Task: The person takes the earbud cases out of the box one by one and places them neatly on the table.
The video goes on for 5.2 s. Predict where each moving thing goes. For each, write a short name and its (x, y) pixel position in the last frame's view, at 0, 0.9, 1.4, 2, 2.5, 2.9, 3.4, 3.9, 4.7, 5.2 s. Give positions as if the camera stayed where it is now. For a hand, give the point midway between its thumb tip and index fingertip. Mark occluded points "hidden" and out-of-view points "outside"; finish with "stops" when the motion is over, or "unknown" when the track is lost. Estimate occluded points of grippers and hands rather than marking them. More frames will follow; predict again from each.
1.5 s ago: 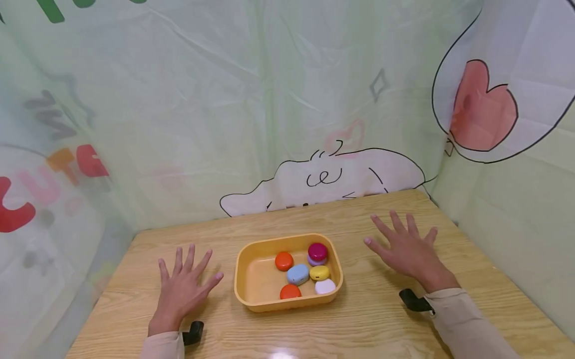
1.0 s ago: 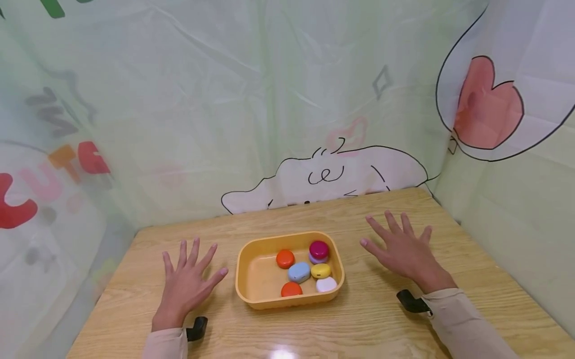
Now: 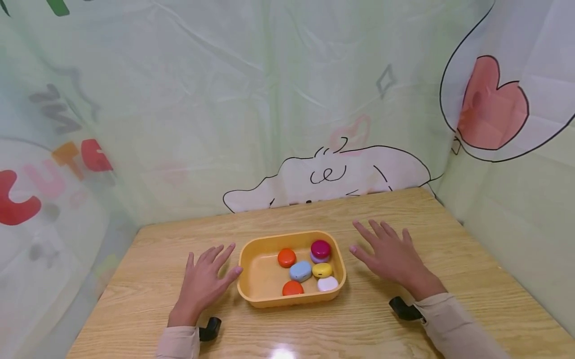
left hand: (251, 256) (258, 258) (259, 257) (265, 249) (279, 246) (291, 243) (300, 244) (307, 266) (312, 284) (315, 288)
right hand: (366, 235) (350, 243) (343, 246) (344, 247) (345, 247) stops

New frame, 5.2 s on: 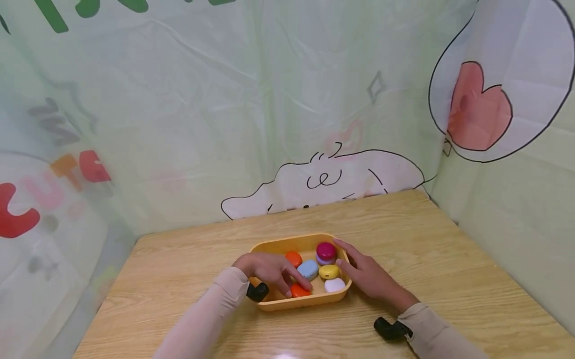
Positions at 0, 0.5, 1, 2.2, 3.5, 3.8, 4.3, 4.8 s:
round orange earbud case: (300, 290) (301, 289) (297, 281) (269, 253) (218, 247) (214, 253) (209, 260) (206, 266)
left hand: (314, 291) (316, 290) (314, 280) (288, 253) (238, 244) (234, 250) (228, 256) (223, 263)

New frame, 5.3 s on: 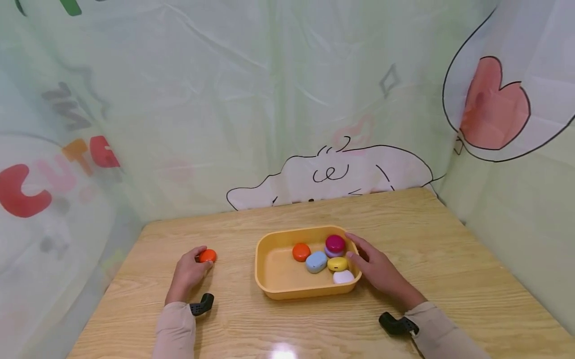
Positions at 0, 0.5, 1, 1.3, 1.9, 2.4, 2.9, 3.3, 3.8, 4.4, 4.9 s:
round orange earbud case: (301, 251) (301, 251) (301, 251) (301, 251) (301, 251) (301, 251) (301, 251) (304, 253) (303, 258) (303, 262) (301, 263)
left hand: (223, 255) (219, 245) (245, 233) (260, 233) (284, 237) (300, 240) (315, 251) (317, 253) (316, 254) (318, 265) (316, 263)

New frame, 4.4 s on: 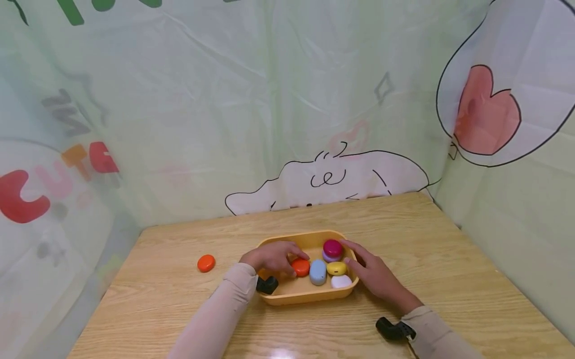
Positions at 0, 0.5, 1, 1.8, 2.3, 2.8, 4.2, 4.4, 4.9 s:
round orange earbud case: (300, 266) (299, 267) (295, 258) (267, 242) (253, 243) (231, 239) (225, 261) stops
left hand: (315, 268) (314, 267) (312, 260) (284, 242) (270, 243) (248, 237) (242, 258) stops

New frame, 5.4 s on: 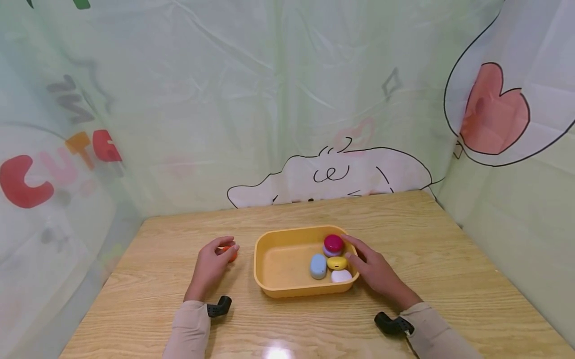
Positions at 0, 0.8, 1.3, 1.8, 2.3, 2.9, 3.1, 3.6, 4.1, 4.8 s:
round magenta earbud case: (333, 243) (333, 243) (333, 243) (333, 243) (333, 243) (333, 243) (333, 243) (333, 243) (337, 249) (339, 254)
left hand: (250, 242) (272, 236) (291, 245) (306, 253) (318, 246) (331, 242) (334, 240) (339, 243) (347, 247) (355, 259)

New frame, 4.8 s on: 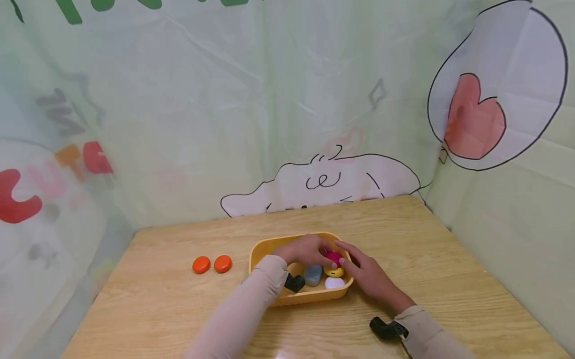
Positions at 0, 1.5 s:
round magenta earbud case: (333, 258) (320, 252)
left hand: (349, 263) (334, 254)

